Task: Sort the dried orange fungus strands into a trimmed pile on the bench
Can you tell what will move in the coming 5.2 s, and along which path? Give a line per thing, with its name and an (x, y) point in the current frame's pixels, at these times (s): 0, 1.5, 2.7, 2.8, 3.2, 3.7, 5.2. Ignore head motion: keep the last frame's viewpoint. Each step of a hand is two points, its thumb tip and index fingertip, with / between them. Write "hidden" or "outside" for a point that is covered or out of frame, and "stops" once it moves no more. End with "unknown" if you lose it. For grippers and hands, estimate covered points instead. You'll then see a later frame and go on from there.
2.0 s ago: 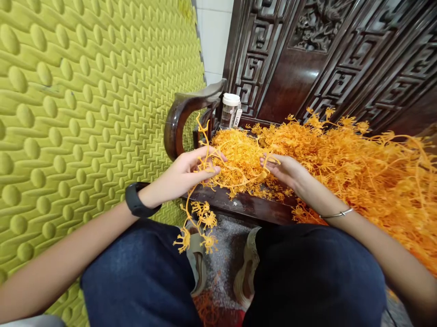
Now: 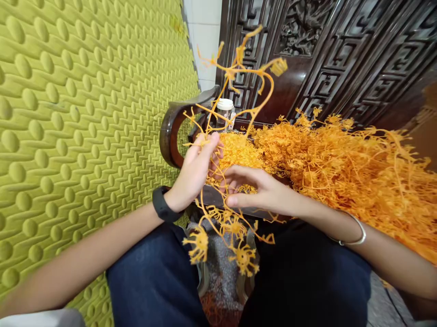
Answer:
branching orange fungus strand: (212, 159) (274, 139) (227, 162) (224, 172) (237, 169) (233, 183) (231, 213)
left hand: (219, 132)/(223, 148) (234, 139)/(232, 151) (238, 145)/(225, 141) (238, 145)/(229, 142) (250, 155)/(242, 150) (253, 158)/(251, 150) (248, 216)/(229, 210)
right hand: (222, 206)/(218, 188) (265, 139)/(265, 136) (248, 187)/(233, 177) (247, 191)/(233, 179) (242, 192)/(237, 177) (238, 184)/(239, 181) (248, 204)/(243, 201)

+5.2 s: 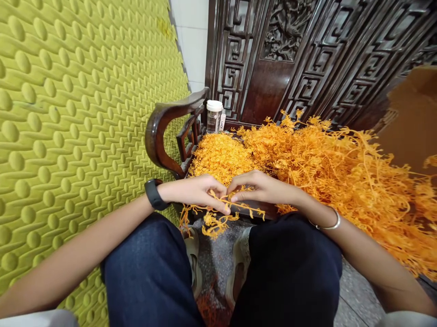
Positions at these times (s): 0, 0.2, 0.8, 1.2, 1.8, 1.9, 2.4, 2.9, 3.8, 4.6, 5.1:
branching orange fungus strand: (217, 211) (216, 205) (213, 202) (213, 209) (205, 218) (204, 218) (202, 228) (179, 225) (195, 189) (208, 188) (212, 207)
left hand: (233, 213)/(215, 209) (232, 200)/(216, 207) (230, 194)/(210, 200) (224, 203)/(205, 211) (212, 213)/(195, 224) (211, 216)/(193, 226) unknown
right hand: (232, 202)/(229, 200) (236, 191)/(237, 191) (239, 182)/(244, 188) (235, 191)/(243, 197) (226, 198)/(238, 204) (225, 203)/(237, 207) (227, 211)/(238, 217) (251, 188)/(259, 196) (241, 161)/(244, 135) (233, 179)/(237, 180) (242, 196)/(248, 199)

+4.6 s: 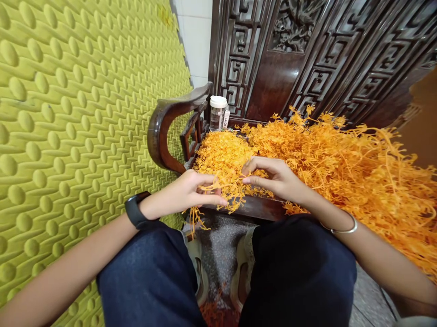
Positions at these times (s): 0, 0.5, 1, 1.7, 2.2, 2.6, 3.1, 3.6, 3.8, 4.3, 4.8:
branching orange fungus strand: (215, 193) (219, 212) (198, 205) (202, 184) (223, 184) (229, 172) (226, 181) (208, 199) (197, 187) (203, 176) (217, 179)
left hand: (226, 201)/(211, 201) (221, 213)/(210, 222) (190, 202)/(188, 212) (214, 167)/(204, 180) (238, 167)/(235, 177) (246, 165)/(249, 153) (247, 182)/(240, 187) (229, 189)/(225, 194) (216, 171)/(217, 169) (212, 150)/(219, 136) (229, 170)/(235, 154)
right hand: (242, 183)/(246, 183) (252, 201)/(258, 204) (283, 168)/(285, 169) (248, 163)/(248, 140) (236, 184)/(235, 171) (245, 177)/(243, 175) (254, 169)/(258, 171) (317, 135)/(331, 139) (319, 125)/(329, 128) (269, 131)/(278, 112) (245, 162)/(234, 153)

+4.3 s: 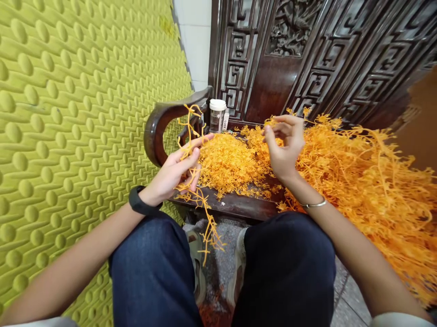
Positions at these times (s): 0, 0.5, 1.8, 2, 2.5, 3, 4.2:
branching orange fungus strand: (195, 174) (207, 178) (199, 178) (201, 182) (213, 185) (219, 190) (208, 183)
left hand: (202, 150)/(211, 137) (218, 169)/(226, 154) (213, 166)/(212, 162) (216, 174)/(215, 171) (237, 189)/(230, 180) (239, 186)/(227, 201) (222, 179)/(206, 189)
right hand: (261, 133)/(269, 114) (233, 161)/(225, 153) (233, 173)/(234, 157) (225, 179)/(230, 172) (233, 180)/(241, 178) (245, 187)/(252, 184) (248, 158)/(240, 162)

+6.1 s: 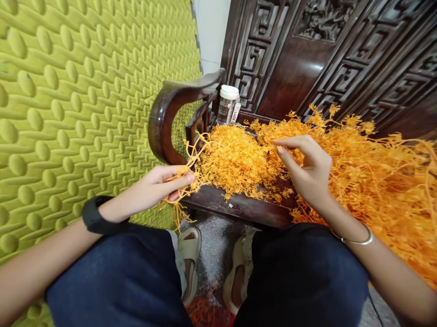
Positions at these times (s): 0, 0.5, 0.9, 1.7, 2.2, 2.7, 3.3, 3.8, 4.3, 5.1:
branching orange fungus strand: (186, 177) (192, 179) (196, 179) (213, 186) (205, 177) (206, 175) (206, 176) (199, 162) (194, 156) (196, 152)
left hand: (198, 180)/(190, 191) (207, 178)/(207, 182) (214, 177)/(218, 178) (234, 193)/(233, 185) (229, 172)/(229, 177) (223, 164)/(227, 165) (223, 163)/(228, 160) (212, 149)/(218, 149) (205, 140)/(211, 141) (206, 135)/(212, 136)
right hand: (281, 150)/(276, 145) (275, 148)/(275, 129) (259, 167)/(252, 159) (240, 189)/(237, 185) (272, 168)/(280, 162) (251, 170)/(255, 143) (266, 169)/(262, 152) (240, 190)/(239, 192) (220, 211)/(215, 211) (221, 221)/(200, 216)

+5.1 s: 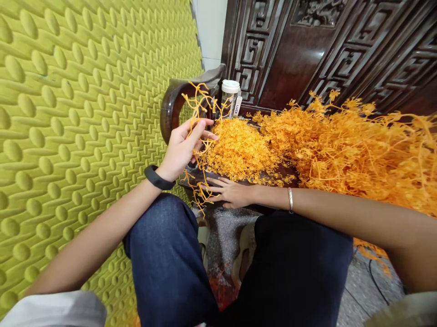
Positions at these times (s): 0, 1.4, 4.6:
branching orange fungus strand: (199, 138) (197, 132) (139, 273)
left hand: (207, 122)/(213, 124) (204, 118)/(213, 122) (145, 281)/(148, 272)
right hand: (225, 205)/(206, 201) (219, 200)/(202, 196) (164, 228)/(161, 224)

